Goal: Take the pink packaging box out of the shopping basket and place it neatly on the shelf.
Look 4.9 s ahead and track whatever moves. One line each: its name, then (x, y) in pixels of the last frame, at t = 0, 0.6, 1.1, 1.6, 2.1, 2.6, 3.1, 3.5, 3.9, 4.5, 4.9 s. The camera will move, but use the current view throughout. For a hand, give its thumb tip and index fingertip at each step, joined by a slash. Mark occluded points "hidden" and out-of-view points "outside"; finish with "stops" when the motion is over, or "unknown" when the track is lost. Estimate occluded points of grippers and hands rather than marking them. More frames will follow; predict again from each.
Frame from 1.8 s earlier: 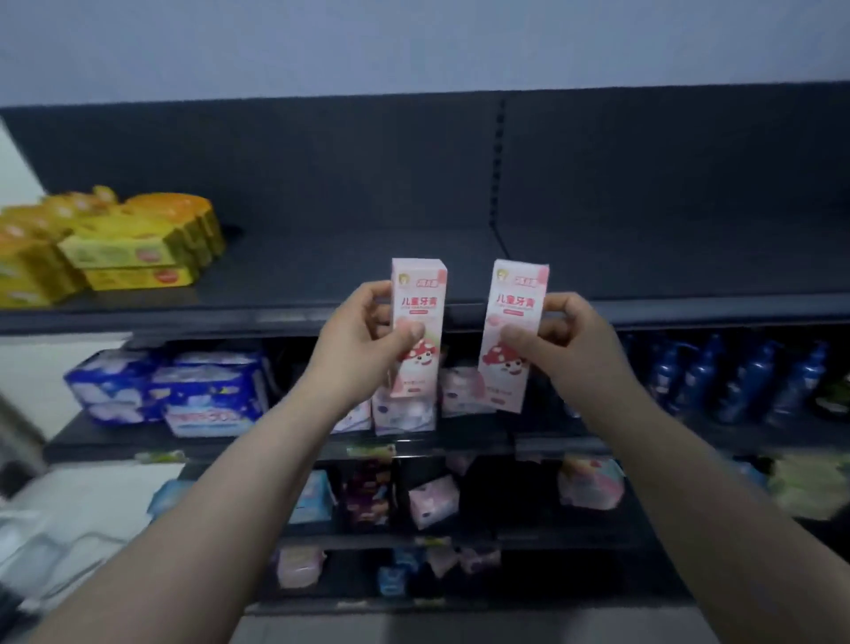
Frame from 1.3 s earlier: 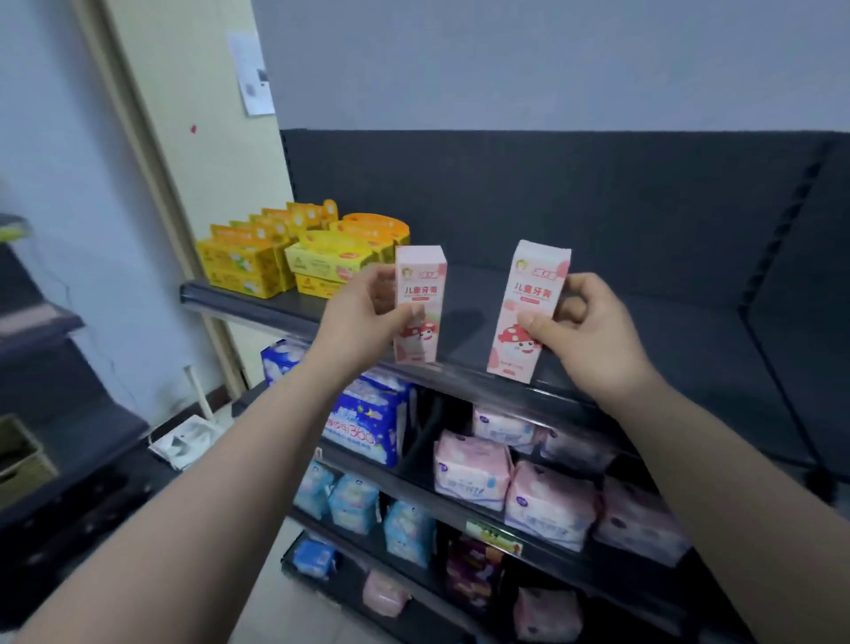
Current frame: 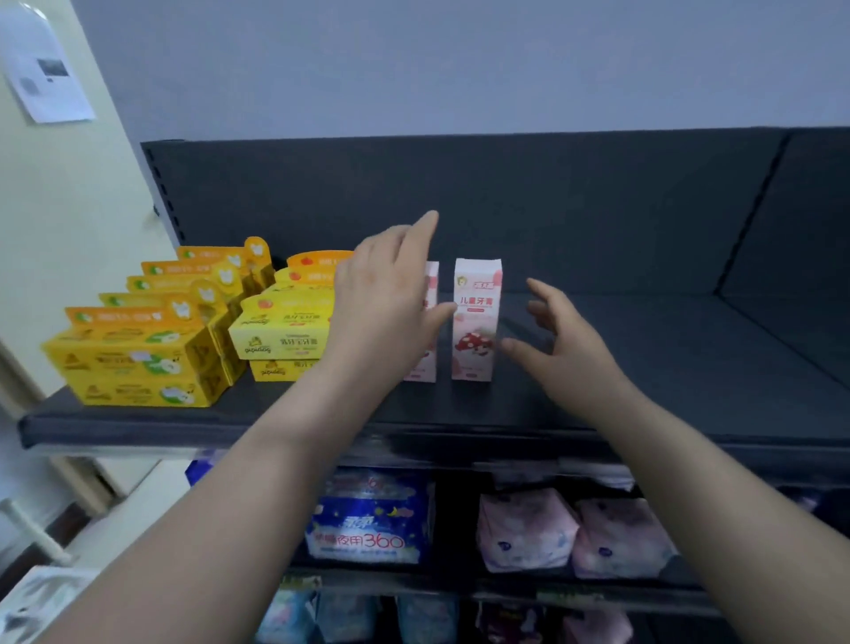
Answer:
left hand: (450, 305)/(426, 214) outside unknown
right hand: (500, 340)/(526, 276) outside unknown

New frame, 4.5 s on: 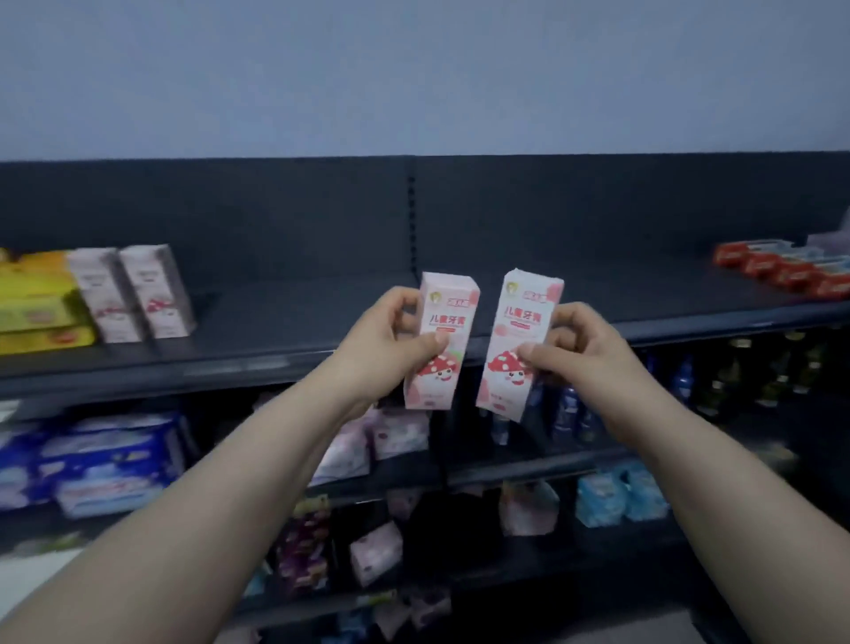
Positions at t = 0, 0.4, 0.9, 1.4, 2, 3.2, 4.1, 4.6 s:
pink toothpaste box: (106, 295) (106, 295) (106, 295) (106, 295) (106, 295) (120, 302) (130, 275) (121, 273)
pink toothpaste box: (159, 291) (159, 291) (159, 291) (159, 291) (159, 291) (159, 291) (179, 282) (172, 277)
pink toothpaste box: (441, 341) (260, 262) (139, 177) (115, 185) (111, 198) (137, 244) stops
pink toothpaste box: (519, 345) (344, 270) (236, 222) (187, 233) (180, 234) stops
left hand: (444, 337)/(438, 311) (263, 263)/(244, 234) (125, 164)/(104, 135) (94, 163)/(89, 140) (91, 175)/(93, 156) (124, 288)/(118, 273) (140, 289)/(114, 280) (151, 277)/(109, 256)
right hand: (521, 351)/(533, 330) (347, 268)/(356, 251) (239, 222)/(247, 206) (194, 235)/(201, 220) (193, 248)/(196, 235) (200, 248)/(211, 231) (182, 265)/(177, 240) (189, 278)/(199, 232)

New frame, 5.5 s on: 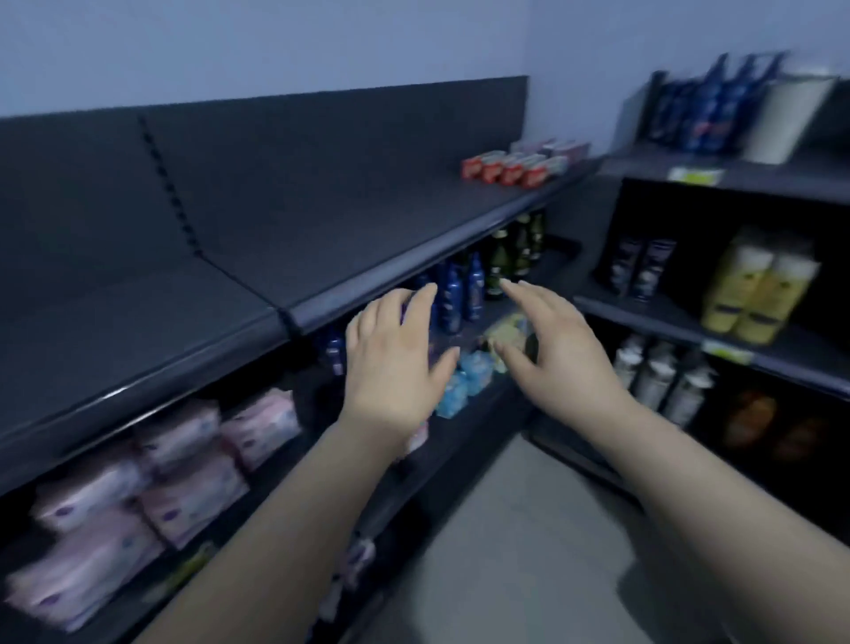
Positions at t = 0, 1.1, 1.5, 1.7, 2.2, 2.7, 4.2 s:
pink toothpaste box: hidden outside outside outside outside outside (136, 338)
pink toothpaste box: hidden outside outside outside outside outside (247, 314)
left hand: (454, 343)/(428, 283) outside outside outside outside outside (107, 324)/(74, 291)
right hand: (496, 340)/(502, 277) outside outside outside outside outside (246, 309)/(255, 278)

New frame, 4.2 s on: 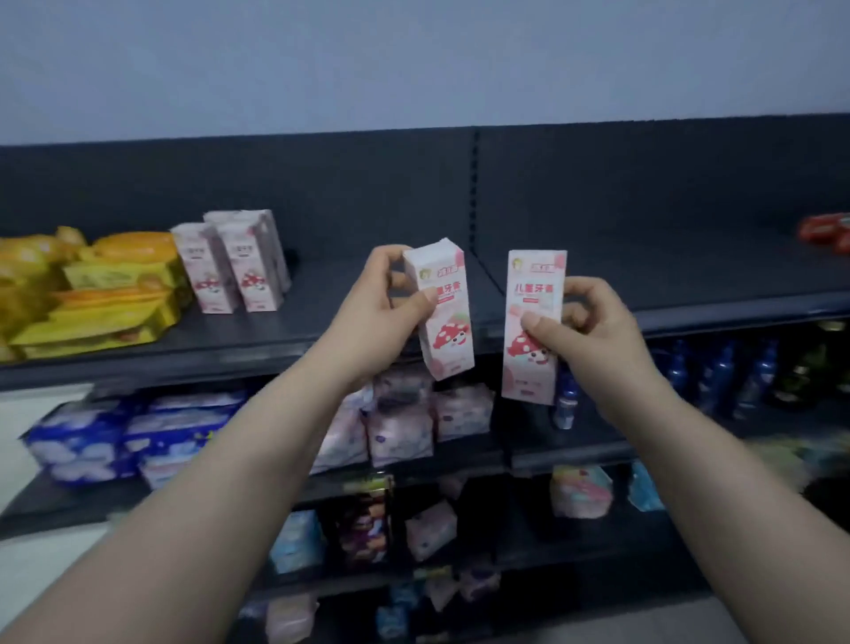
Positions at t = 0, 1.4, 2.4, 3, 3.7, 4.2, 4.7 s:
pink toothpaste box: (442, 309) (243, 201) hidden hidden hidden hidden hidden
pink toothpaste box: (533, 325) (282, 210) (279, 229) stops
left hand: (435, 294)/(427, 264) (230, 192)/(233, 177) (359, 212)/(363, 175) outside unknown
right hand: (527, 319)/(546, 295) (286, 221)/(289, 203) (388, 234)/(405, 200) outside unknown

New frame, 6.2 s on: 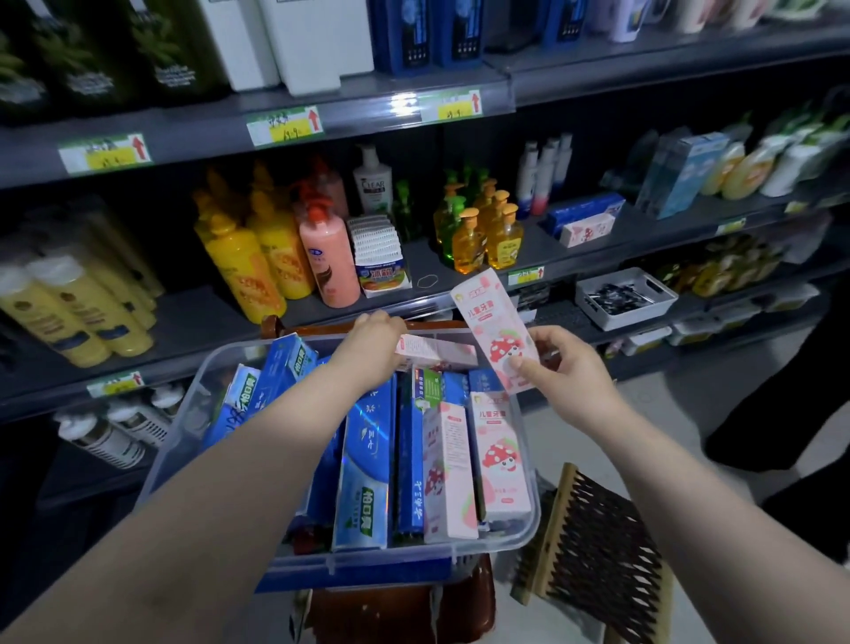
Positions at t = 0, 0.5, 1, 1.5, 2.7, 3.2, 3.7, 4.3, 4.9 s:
pink toothpaste box: (433, 352) (316, 350) outside hidden hidden hidden hidden hidden hidden
pink toothpaste box: (497, 331) (384, 314) outside hidden hidden hidden hidden hidden hidden
left hand: (401, 350)/(401, 327) (265, 313)/(239, 292) unknown
right hand: (512, 356)/(518, 338) (398, 340)/(404, 322) outside unknown

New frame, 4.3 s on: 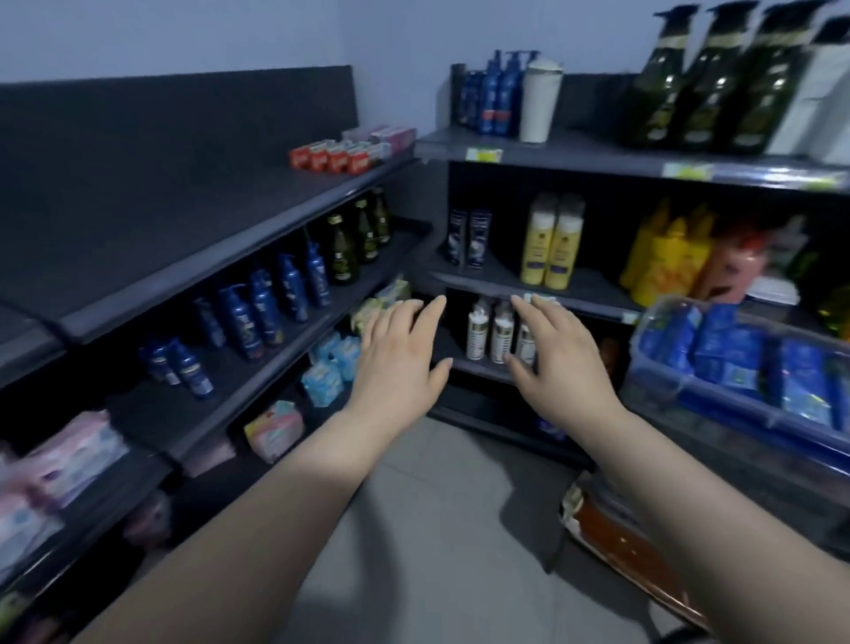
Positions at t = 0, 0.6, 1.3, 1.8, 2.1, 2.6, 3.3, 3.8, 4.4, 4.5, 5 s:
pink toothpaste box: outside outside outside outside outside (742, 269) (206, 284) outside outside outside outside
pink toothpaste box: outside outside outside outside outside (803, 289) (303, 268) outside outside outside outside
left hand: (446, 355)/(436, 294) (696, 332)/(710, 282) outside outside outside (741, 242)/(750, 231) (192, 250)/(185, 230) outside outside outside unknown
right hand: (505, 351)/(515, 292) (768, 367)/(809, 332) outside outside outside (804, 261)/(811, 241) (294, 258)/(288, 228) outside outside outside outside

